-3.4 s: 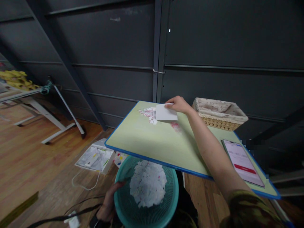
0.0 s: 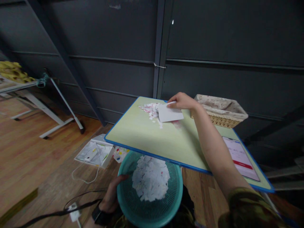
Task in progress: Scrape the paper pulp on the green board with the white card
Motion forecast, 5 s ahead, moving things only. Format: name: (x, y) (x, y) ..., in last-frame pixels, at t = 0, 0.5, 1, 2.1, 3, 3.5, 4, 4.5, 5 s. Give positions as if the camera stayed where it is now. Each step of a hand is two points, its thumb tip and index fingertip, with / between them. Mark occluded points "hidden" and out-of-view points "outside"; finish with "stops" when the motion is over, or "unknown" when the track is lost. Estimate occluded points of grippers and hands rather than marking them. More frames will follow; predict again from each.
white card: (170, 113) (167, 112) (165, 119) (156, 135) (151, 122) (163, 113) (162, 114) (161, 117) (155, 124)
teal plastic colander with paper pulp: (150, 188) (150, 189) (151, 187) (146, 177) (144, 176) (145, 178) (144, 177) (144, 177) (142, 174)
left hand: (129, 176)/(133, 172) (129, 176)/(133, 175) (129, 174)/(134, 171) (126, 169)/(130, 164) (124, 169)/(128, 164) (125, 169)/(128, 162) unknown
right hand: (169, 107)/(166, 106) (167, 107)/(164, 106) (164, 112)/(162, 111) (158, 133)/(161, 128) (156, 122)/(157, 119) (165, 108)/(163, 108) (164, 109)/(162, 109) (162, 111)/(161, 112) (158, 121)/(158, 118)

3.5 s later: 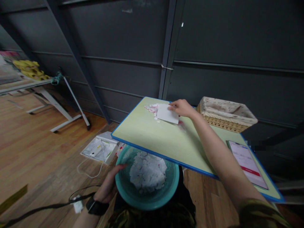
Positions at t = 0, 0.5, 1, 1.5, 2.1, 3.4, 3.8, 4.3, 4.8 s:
white card: (168, 114) (167, 115) (166, 117) (160, 124) (168, 113) (163, 119) (171, 116) (167, 118) (165, 118)
right hand: (170, 109)/(168, 109) (169, 110)/(167, 110) (167, 111)/(166, 113) (163, 121)/(163, 118) (170, 111)/(169, 110) (166, 115)/(163, 115) (173, 112)/(171, 111) (169, 113)/(167, 114) (167, 114)/(165, 114)

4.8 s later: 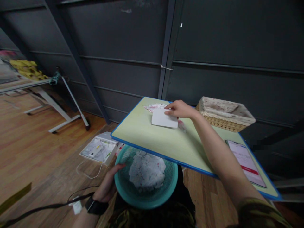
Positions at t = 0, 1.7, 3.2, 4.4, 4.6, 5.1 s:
white card: (164, 118) (173, 119) (171, 120) (160, 134) (154, 142) (169, 107)
left hand: (128, 165)/(131, 158) (129, 166)/(131, 159) (128, 166)/(131, 159) (128, 167)/(132, 165) (128, 166)/(133, 162) (128, 166)/(130, 160)
right hand: (166, 114)/(164, 114) (173, 115)/(171, 115) (173, 114)/(173, 118) (166, 133)/(165, 129) (159, 139)/(159, 134) (174, 105)/(171, 103)

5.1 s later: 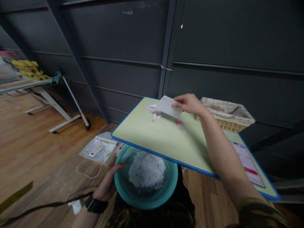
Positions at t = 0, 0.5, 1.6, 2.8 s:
white card: (169, 108) (160, 118) hidden (177, 117)
right hand: (174, 105)/(171, 104) (165, 117)/(163, 118) unknown

